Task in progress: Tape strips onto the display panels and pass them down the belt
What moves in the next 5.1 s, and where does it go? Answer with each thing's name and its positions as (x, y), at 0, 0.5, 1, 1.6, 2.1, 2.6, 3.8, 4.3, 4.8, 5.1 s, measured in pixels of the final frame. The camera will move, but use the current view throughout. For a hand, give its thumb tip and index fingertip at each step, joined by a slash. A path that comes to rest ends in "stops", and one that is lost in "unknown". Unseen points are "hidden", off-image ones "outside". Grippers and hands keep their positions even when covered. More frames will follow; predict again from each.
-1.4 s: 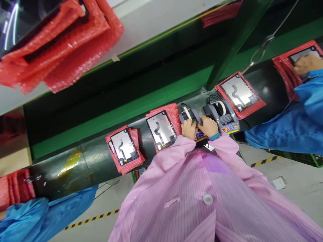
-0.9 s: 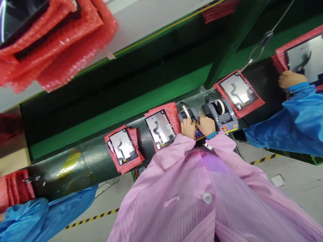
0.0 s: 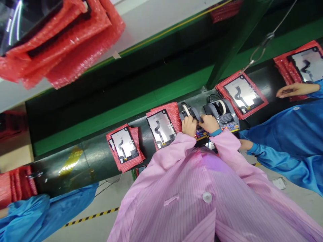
left hand: (196, 123)/(196, 124) (197, 125)/(195, 123) (195, 129)/(192, 122) (190, 130)/(187, 125) stops
right hand: (200, 121)/(201, 121) (203, 125)/(199, 120) (202, 130)/(195, 124) (201, 128)/(196, 129) (197, 128)/(195, 128) (198, 125)/(196, 127) (196, 129)/(195, 129) (193, 131)/(194, 128) unknown

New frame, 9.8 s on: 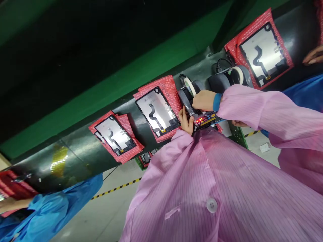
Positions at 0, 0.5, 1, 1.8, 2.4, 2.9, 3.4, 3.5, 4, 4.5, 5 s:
left hand: (192, 117)/(184, 105) (191, 116)/(185, 105) (191, 116)/(184, 105) (197, 112)/(189, 102) (196, 111)/(197, 106) (189, 111)/(187, 103) (188, 111)/(181, 102) stops

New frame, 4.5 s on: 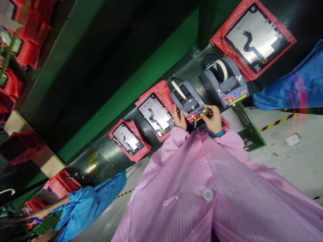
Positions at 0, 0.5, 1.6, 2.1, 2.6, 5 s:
small white tape strip: hidden hidden (213, 119) (204, 120) (202, 121) (215, 123)
left hand: (181, 110)/(175, 103) (181, 111)/(175, 103) (180, 110)/(180, 106) (199, 122)/(193, 120) (198, 119)/(191, 117) (190, 119)/(186, 116)
right hand: (201, 114)/(205, 108) (202, 114)/(205, 108) (203, 116)/(207, 114) (199, 118)/(201, 122) (198, 119)/(197, 117) (215, 125)/(212, 124)

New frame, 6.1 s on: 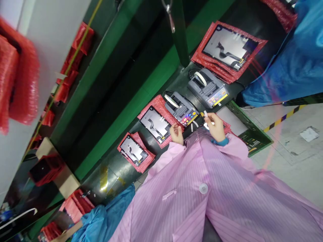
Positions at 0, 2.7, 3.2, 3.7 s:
display panel stack in red bubble wrap: (156, 124) (154, 129) (156, 133) (158, 136)
left hand: (181, 124)/(178, 122) (150, 138)/(156, 138) unknown
right hand: (204, 117)/(203, 117) (172, 128)/(177, 123) unknown

